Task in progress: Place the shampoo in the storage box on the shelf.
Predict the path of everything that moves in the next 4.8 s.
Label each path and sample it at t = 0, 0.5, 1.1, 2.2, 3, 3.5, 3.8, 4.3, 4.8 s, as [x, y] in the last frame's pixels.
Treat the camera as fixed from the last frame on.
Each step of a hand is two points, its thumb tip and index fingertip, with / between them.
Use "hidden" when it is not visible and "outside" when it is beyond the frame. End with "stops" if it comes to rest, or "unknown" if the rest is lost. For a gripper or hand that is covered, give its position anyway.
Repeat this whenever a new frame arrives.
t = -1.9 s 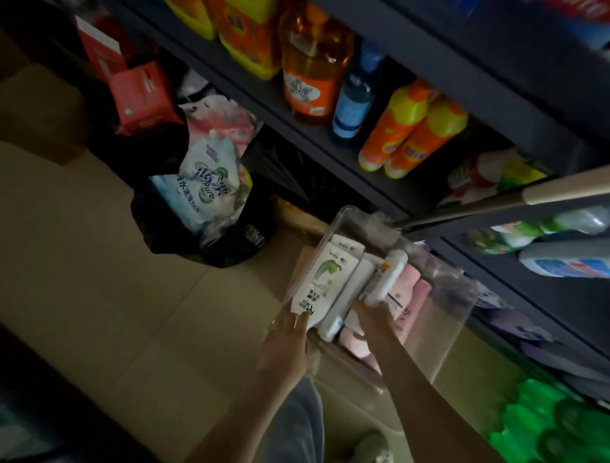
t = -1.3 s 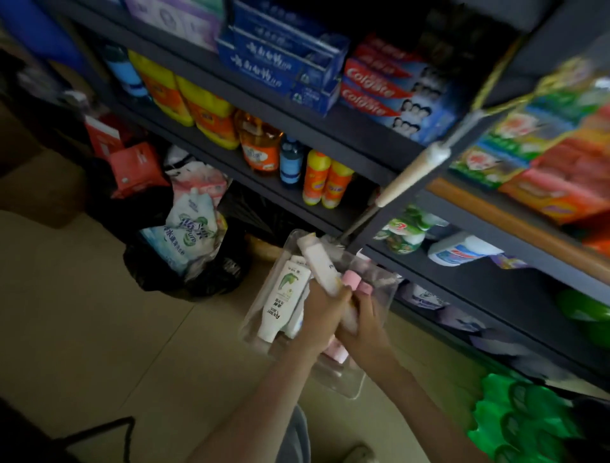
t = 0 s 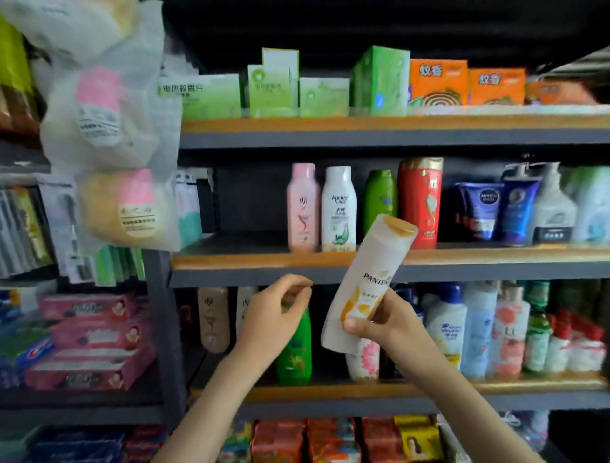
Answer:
white Pantene bottle with yellow label: [368, 284] [319, 302] [319, 315] [279, 203] [250, 207] [269, 210] [269, 209] [265, 206] [265, 206]
left hand: [309, 290]/[316, 286] [321, 307]/[321, 281] [322, 322]/[320, 301] [284, 229]/[280, 201] [255, 220]/[250, 213] [271, 220]/[269, 209] [273, 221]/[267, 208] [258, 275]/[255, 256] outside
right hand: [339, 324]/[347, 300] [311, 336]/[306, 304] [308, 348]/[305, 314] [329, 217]/[334, 187] [321, 232]/[343, 211] [323, 237]/[345, 223] [323, 239]/[341, 222] [310, 284]/[331, 245] outside

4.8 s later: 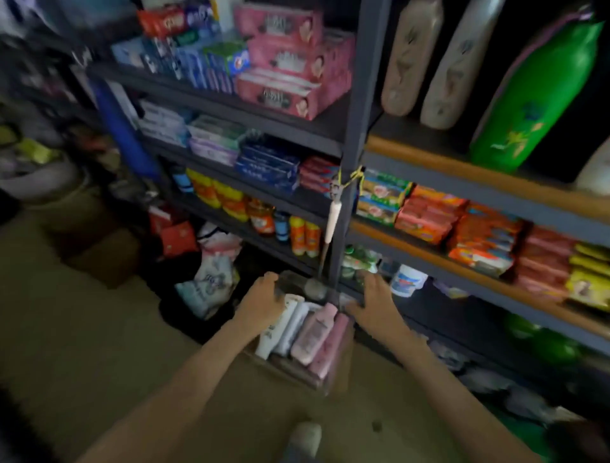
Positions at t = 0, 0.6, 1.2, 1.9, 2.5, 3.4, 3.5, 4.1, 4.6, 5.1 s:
light pink shampoo bottle: [314, 334] [314, 334] [313, 329] [347, 306] [439, 233] [457, 61] [444, 60] [406, 59] [407, 60] [408, 51]
left hand: [281, 292]/[277, 277] [265, 336]/[264, 324] [276, 333]/[277, 322] [337, 324]/[339, 293] [412, 249]/[419, 211] [384, 75]/[362, 6] [382, 82]/[374, 8] [383, 87]/[381, 9] [384, 82]/[384, 13] [358, 121]/[344, 84]
right hand: [342, 299]/[357, 268] [301, 347]/[312, 329] [301, 326]/[319, 333] [340, 316]/[341, 305] [425, 249]/[436, 224] [423, 96]/[460, 68] [418, 95]/[452, 66] [393, 86]/[415, 69] [396, 93]/[413, 85] [404, 121]/[425, 103]

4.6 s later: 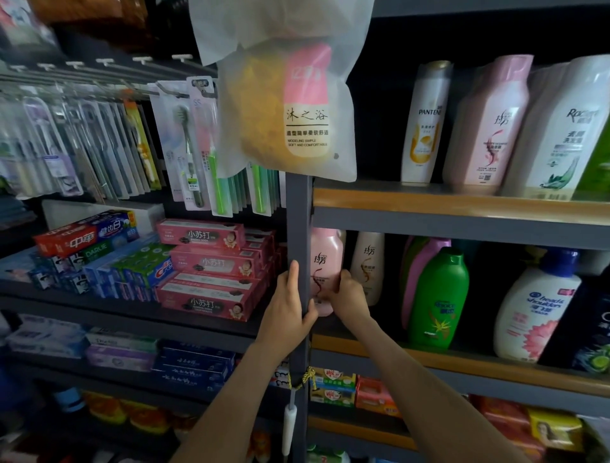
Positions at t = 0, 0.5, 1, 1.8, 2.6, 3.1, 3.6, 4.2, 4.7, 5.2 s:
white Rocien bottle with green picture: outside outside outside outside outside outside [362, 389] [380, 292] [355, 289] [331, 284]
left hand: [314, 298]/[304, 258] [299, 337]/[278, 304] outside outside outside outside/[283, 441] [353, 396]/[341, 344] [343, 313]/[337, 285] [321, 305]/[293, 278] [317, 303]/[300, 272]
right hand: [322, 291]/[334, 282] [342, 329]/[354, 310] outside outside outside outside [350, 403]/[354, 371] [370, 308]/[385, 287] [348, 302]/[358, 282] [320, 296]/[332, 281]

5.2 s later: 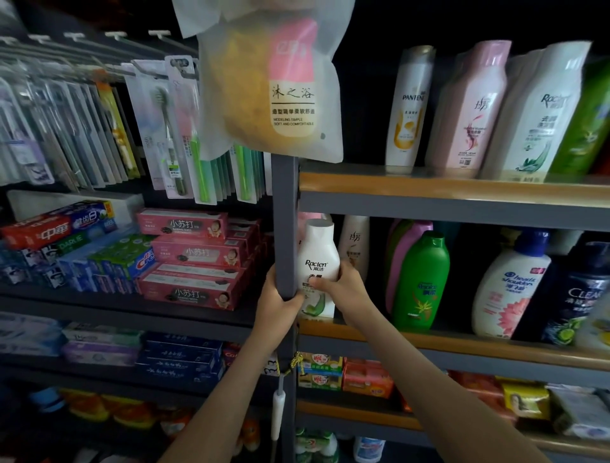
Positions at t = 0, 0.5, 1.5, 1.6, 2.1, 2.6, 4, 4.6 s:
white Rocien bottle with green picture: [317, 270] [326, 271] [354, 265] [354, 264] [354, 262] [352, 258] [351, 257] [354, 264]
left hand: [304, 289]/[286, 259] [301, 296]/[266, 269] [334, 302]/[308, 262] [336, 298]/[304, 257] [328, 278]/[289, 248] [327, 275]/[295, 259] [327, 277]/[292, 258] [314, 375]/[313, 354]
right hand: [307, 282]/[319, 267] [325, 287]/[335, 270] [355, 276]/[369, 254] [351, 283]/[370, 263] [334, 287]/[377, 259] [349, 290]/[363, 275] [345, 285]/[360, 276] [321, 372]/[327, 341]

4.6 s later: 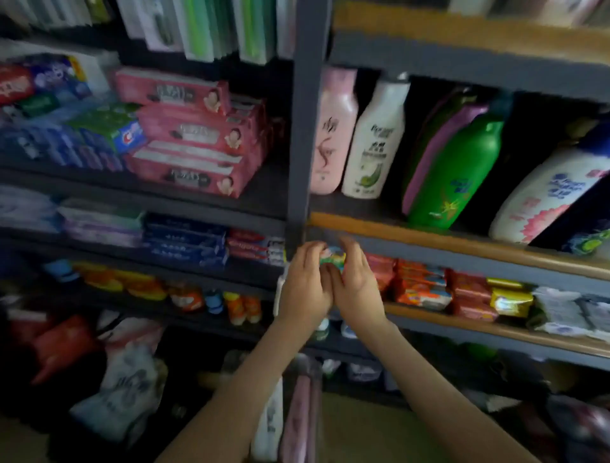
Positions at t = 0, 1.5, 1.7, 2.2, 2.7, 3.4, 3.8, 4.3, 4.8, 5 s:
white Pantene bottle with blue label: hidden [273, 386] [299, 317] [466, 189] outside outside outside outside outside outside
left hand: [324, 264]/[323, 245] [263, 416]/[263, 382] [300, 335]/[286, 312] [458, 222]/[448, 177] outside outside outside outside outside outside
right hand: [330, 262]/[339, 235] [266, 398]/[265, 384] [307, 324]/[308, 307] [450, 201]/[446, 190] [595, 26]/outside outside outside [518, 29]/outside [515, 37]/[518, 1] [504, 67]/[524, 2]

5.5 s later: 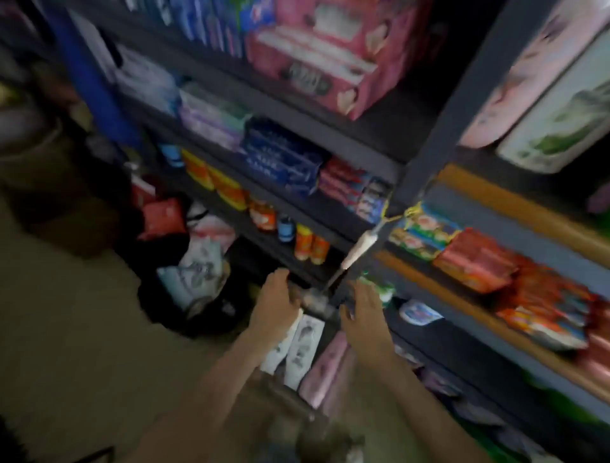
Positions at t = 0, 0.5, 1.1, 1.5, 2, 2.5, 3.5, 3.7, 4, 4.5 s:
white Rocien bottle with brown picture: [303, 350] [303, 350] [310, 342] [302, 343] [352, 297] outside outside outside outside outside
left hand: [298, 288]/[295, 277] [279, 351]/[267, 338] [284, 365]/[270, 344] [288, 352]/[273, 335] [348, 313]/[339, 287] [547, 262]/[570, 214] [567, 126]/[584, 72] [552, 137]/[583, 76] [554, 138]/[580, 78] [549, 135]/[568, 85]
right hand: [342, 302]/[344, 283] [313, 366]/[307, 338] [313, 344]/[306, 346] [314, 364]/[303, 345] [342, 316]/[359, 289] [525, 277]/[586, 252] [565, 153]/outside [557, 163]/[607, 142] [567, 158]/[609, 143] [559, 155]/[600, 146]

